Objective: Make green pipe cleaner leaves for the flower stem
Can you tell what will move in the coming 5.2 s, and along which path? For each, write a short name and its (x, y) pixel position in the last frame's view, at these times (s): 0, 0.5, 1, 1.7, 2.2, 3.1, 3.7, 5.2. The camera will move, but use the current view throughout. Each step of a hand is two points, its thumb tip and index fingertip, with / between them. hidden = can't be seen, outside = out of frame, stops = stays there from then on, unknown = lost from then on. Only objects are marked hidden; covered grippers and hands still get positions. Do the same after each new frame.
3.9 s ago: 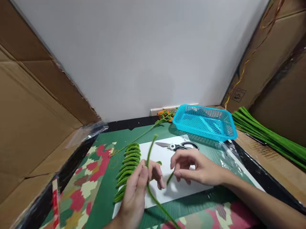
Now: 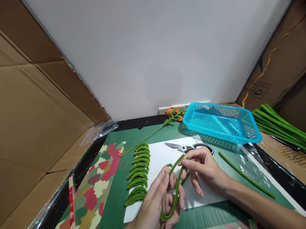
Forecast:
long green pipe cleaner: (176, 190) (178, 191) (177, 189) (177, 189) (179, 182) (180, 171) (184, 165) (190, 158)
left hand: (170, 173)/(177, 181) (175, 180)/(181, 188) (175, 182)/(181, 191) (172, 175)/(183, 183) (171, 174)/(175, 204) (172, 175)/(168, 201) (173, 179)/(171, 200) (182, 205)/(185, 221)
right hand: (182, 163)/(180, 170) (181, 169)/(183, 177) (180, 168)/(178, 177) (181, 169)/(184, 183) (185, 158)/(182, 168) (191, 147)/(185, 154) (194, 144)/(188, 149) (201, 135)/(200, 143)

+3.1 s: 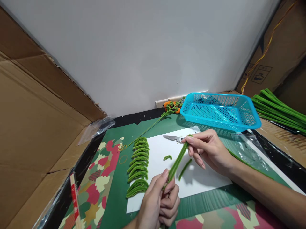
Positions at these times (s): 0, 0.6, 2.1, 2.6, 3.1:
long green pipe cleaner: (178, 162) (181, 157) (188, 149) (188, 160) (189, 160)
left hand: (170, 167)/(168, 192) (171, 171)/(171, 190) (181, 194)/(184, 209) (183, 186)/(179, 200) (187, 187)/(176, 207)
right hand: (187, 138)/(182, 146) (190, 134)/(185, 140) (197, 126)/(197, 133) (195, 130)/(197, 139) (191, 136)/(196, 146)

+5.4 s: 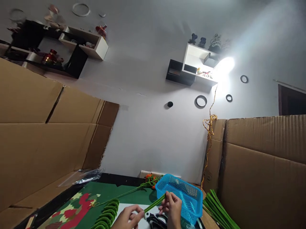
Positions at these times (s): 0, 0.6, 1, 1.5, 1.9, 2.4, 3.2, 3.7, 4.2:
long green pipe cleaner: (155, 204) (162, 198) (166, 204) (167, 203) (166, 203) (166, 201) (164, 201) (166, 204) (166, 205)
right hand: (166, 189)/(165, 200) (171, 191)/(171, 198) (176, 192)/(176, 199) (176, 192)/(178, 199) (176, 193)/(178, 199) (176, 192)/(178, 199) (176, 191)/(171, 197) (178, 188)/(174, 195) (168, 203)/(167, 205)

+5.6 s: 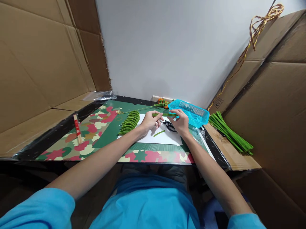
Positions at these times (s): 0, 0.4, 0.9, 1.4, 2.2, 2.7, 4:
right hand: (167, 115)/(168, 113) (170, 115)/(168, 114) (166, 116)/(169, 117) (163, 117)/(162, 120) (164, 117)/(163, 115) (165, 117)/(163, 116) (165, 113)/(164, 121)

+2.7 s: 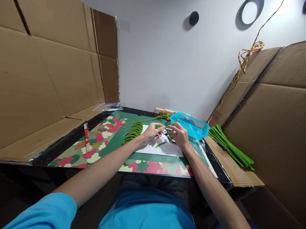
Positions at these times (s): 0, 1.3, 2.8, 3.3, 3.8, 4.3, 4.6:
long green pipe cleaner: (166, 127) (169, 129) (169, 132) (167, 130) (171, 132) (170, 129) (174, 123)
left hand: (168, 126)/(164, 130) (170, 128)/(167, 129) (169, 129)/(168, 130) (168, 123)/(165, 128) (170, 125)/(164, 127) (169, 122)/(164, 122) (172, 127)/(168, 130)
right hand: (168, 129)/(166, 128) (168, 125)/(167, 133) (168, 129)/(170, 133) (166, 126)/(168, 132) (170, 128)/(175, 135) (170, 126)/(170, 131) (174, 122)/(173, 124)

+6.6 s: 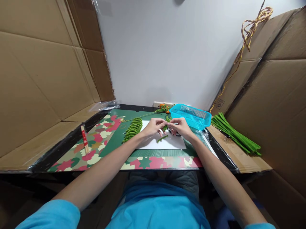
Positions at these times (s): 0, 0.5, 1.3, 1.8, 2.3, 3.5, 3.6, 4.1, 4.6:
right hand: (166, 124)/(169, 128) (167, 122)/(169, 120) (167, 123)/(169, 119) (167, 124)/(167, 123) stops

